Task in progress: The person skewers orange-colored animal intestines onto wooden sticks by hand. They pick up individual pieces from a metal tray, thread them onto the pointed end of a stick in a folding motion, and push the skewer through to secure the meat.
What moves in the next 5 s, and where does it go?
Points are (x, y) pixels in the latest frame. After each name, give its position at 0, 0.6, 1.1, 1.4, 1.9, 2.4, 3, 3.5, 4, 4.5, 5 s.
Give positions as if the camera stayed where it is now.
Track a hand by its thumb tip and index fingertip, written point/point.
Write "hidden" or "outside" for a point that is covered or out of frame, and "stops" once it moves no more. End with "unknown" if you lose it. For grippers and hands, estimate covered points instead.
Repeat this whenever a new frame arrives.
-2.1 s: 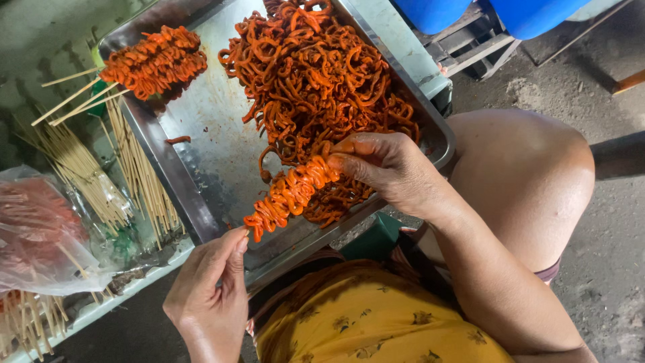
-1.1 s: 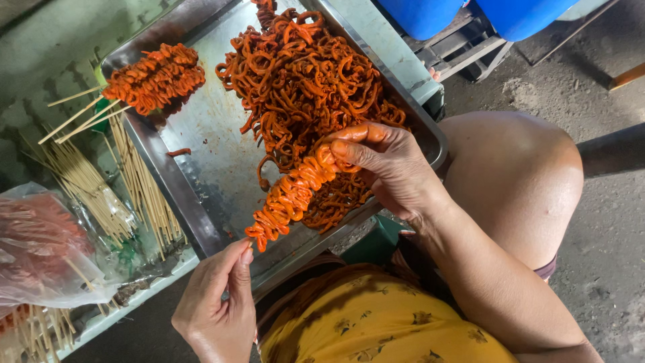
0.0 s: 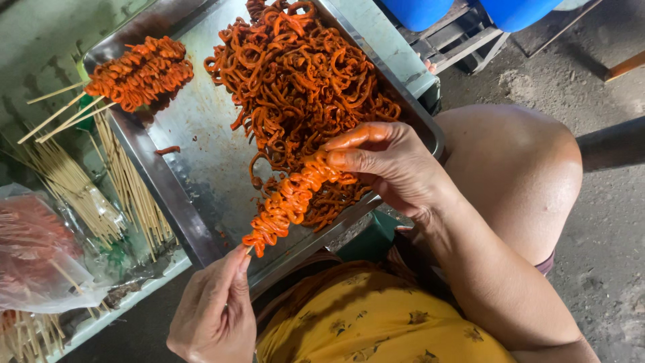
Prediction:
wooden skewer threaded with orange intestine: (289, 201) (289, 198) (292, 195) (291, 191) (294, 193) (294, 194) (298, 191) (305, 194) (310, 190) stops
left hand: (244, 260)/(237, 247) (247, 255)/(239, 242) (251, 254)/(245, 243) (252, 250)/(245, 241) (258, 252)/(250, 243) (260, 253)/(251, 247) (266, 250)/(259, 243) (274, 251)/(267, 243) (279, 249)/(271, 242) stops
right hand: (341, 157)/(336, 143) (352, 128)/(338, 135) (350, 139)/(336, 125) (348, 144)/(344, 130) (347, 144)/(344, 128) (342, 152)/(339, 133) (344, 148)/(339, 133) (335, 163)/(333, 139) (320, 193)/(314, 164) (304, 215)/(297, 185) (303, 225)/(294, 193)

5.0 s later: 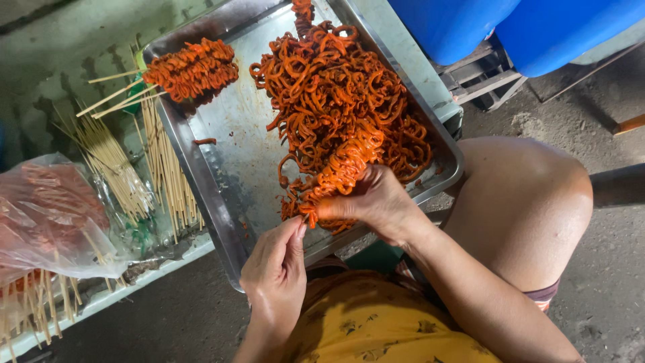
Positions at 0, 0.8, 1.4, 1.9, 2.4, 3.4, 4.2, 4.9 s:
wooden skewer threaded with orange intestine: (337, 176) (321, 187) (325, 193) (326, 193) (320, 187) stops
left hand: (301, 228)/(294, 220) (281, 240)/(292, 234) (282, 245)/(288, 234) (279, 244)/(279, 230) (273, 236)/(267, 227) (281, 240)/(275, 231) (284, 240)/(279, 231) (285, 243)/(280, 231)
right hand: (326, 212)/(321, 182) (397, 135)/(384, 140) (378, 140)/(358, 142) (379, 146)/(366, 134) (378, 150)/(369, 136) (370, 150)/(366, 134) (374, 146)/(372, 135) (377, 154)/(371, 143)

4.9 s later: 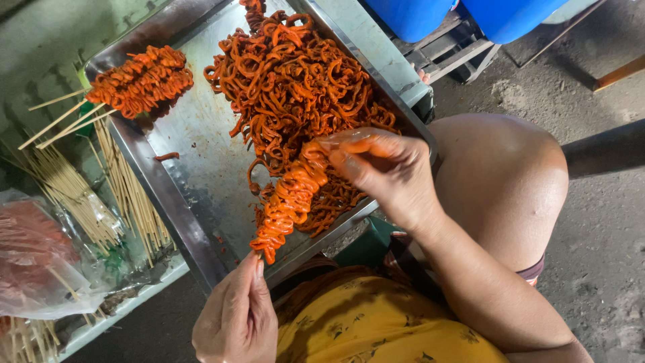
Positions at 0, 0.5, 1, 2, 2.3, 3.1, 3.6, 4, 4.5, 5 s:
wooden skewer threaded with orange intestine: (290, 201) (299, 200) (300, 196) (295, 192) (297, 192) (298, 190) (301, 185) (306, 186) (307, 184) (308, 180)
left hand: (257, 263)/(249, 252) (263, 259)/(256, 252) (266, 252)/(259, 243) (261, 250)/(253, 242) (262, 251)/(253, 243) (269, 246)/(262, 237) (272, 242)/(265, 233) (275, 242)/(269, 233) stops
right hand: (342, 161)/(335, 149) (341, 159)/(334, 146) (324, 175)/(319, 147) (346, 143)/(342, 132) (344, 144)/(340, 131) (337, 161)/(333, 139) (332, 155)/(326, 128) (318, 177)/(311, 157) (312, 195)/(302, 170) (308, 198)/(300, 174)

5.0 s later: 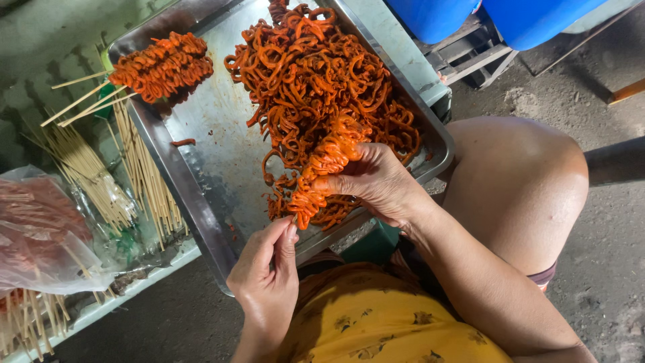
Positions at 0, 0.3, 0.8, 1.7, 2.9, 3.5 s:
wooden skewer threaded with orange intestine: (326, 169) (328, 168) (326, 165) (320, 172) (318, 185) (306, 168)
left hand: (291, 229)/(285, 218) (291, 228)/(286, 219) (290, 224)/(282, 216) (289, 229)/(283, 221) (283, 240)/(280, 229) (251, 231)/(246, 224)
right hand: (324, 187)/(317, 164) (315, 199)/(308, 174) (310, 206)/(301, 178) (319, 193)/(312, 170) (335, 171)/(325, 151) (339, 166)/(336, 129)

